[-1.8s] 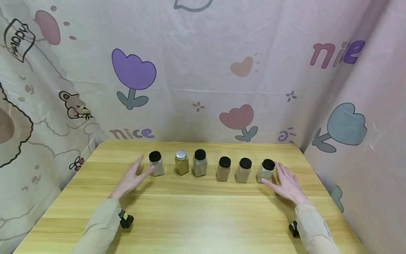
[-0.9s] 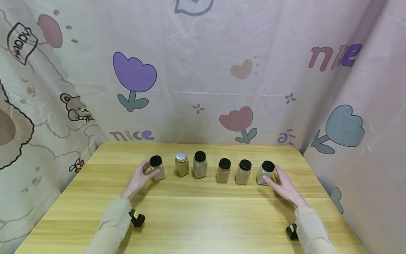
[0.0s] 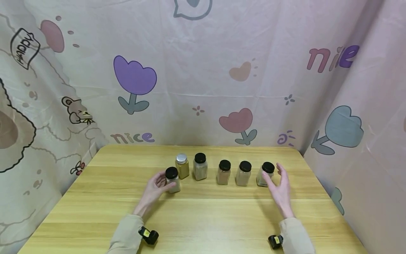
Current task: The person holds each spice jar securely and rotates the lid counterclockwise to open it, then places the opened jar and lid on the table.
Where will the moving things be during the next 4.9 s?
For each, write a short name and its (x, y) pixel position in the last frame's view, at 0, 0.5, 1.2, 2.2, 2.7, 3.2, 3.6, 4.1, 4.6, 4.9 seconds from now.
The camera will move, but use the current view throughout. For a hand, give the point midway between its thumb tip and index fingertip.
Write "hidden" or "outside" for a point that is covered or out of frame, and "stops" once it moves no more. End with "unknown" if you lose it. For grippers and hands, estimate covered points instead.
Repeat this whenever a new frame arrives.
glass jar of grey spice: (173, 183) (186, 186) (203, 192) (207, 193) stops
black jar lid: (171, 173) (185, 176) (203, 180) stops
left hand: (167, 180) (180, 182) (198, 187) (203, 188) stops
right hand: (269, 169) (243, 171) (199, 182) stops

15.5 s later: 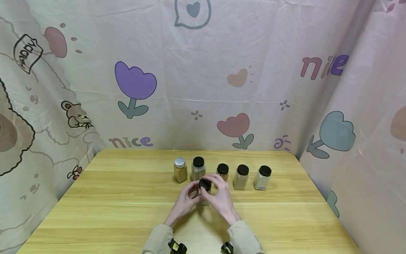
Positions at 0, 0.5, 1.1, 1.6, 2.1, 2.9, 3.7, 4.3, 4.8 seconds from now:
glass jar of grey spice: (204, 197) (204, 197) (204, 197) (204, 197) (199, 193) (174, 187) (158, 177) (157, 171) (157, 171)
black jar lid: (205, 184) (205, 184) (205, 184) (205, 183) (206, 181) (191, 187) (168, 195) (159, 194) (157, 192)
left hand: (200, 192) (199, 192) (198, 192) (199, 192) (195, 190) (168, 184) (152, 173) (150, 168) (145, 169)
right hand: (198, 185) (197, 185) (197, 185) (198, 185) (197, 181) (184, 189) (162, 198) (153, 195) (151, 194)

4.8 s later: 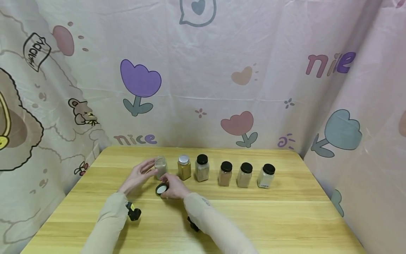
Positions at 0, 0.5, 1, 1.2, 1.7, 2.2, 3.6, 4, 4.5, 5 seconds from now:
glass jar of yellow spice: (185, 170) (185, 170) (185, 170) (185, 170) (185, 170) (185, 170) (192, 181) (198, 188) (203, 194) (206, 195)
silver jar lid: (183, 159) (183, 159) (183, 159) (183, 159) (183, 159) (183, 159) (191, 170) (197, 177) (203, 182) (207, 183)
left hand: (150, 166) (149, 166) (147, 166) (147, 167) (155, 171) (171, 171) (186, 176) (192, 183) (198, 189) (202, 190)
right hand: (155, 190) (155, 190) (162, 190) (168, 190) (187, 191) (201, 190) (202, 189) (203, 186) (199, 186) (198, 187)

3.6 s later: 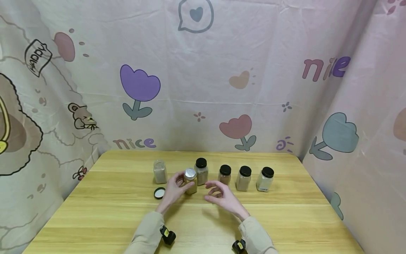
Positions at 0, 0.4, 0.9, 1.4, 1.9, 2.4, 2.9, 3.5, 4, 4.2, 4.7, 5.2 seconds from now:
glass jar of yellow spice: (191, 184) (197, 192) (202, 197) (205, 198) stops
silver jar lid: (190, 174) (196, 180) (202, 185) (205, 186) stops
left hand: (185, 179) (191, 187) (197, 192) (201, 194) stops

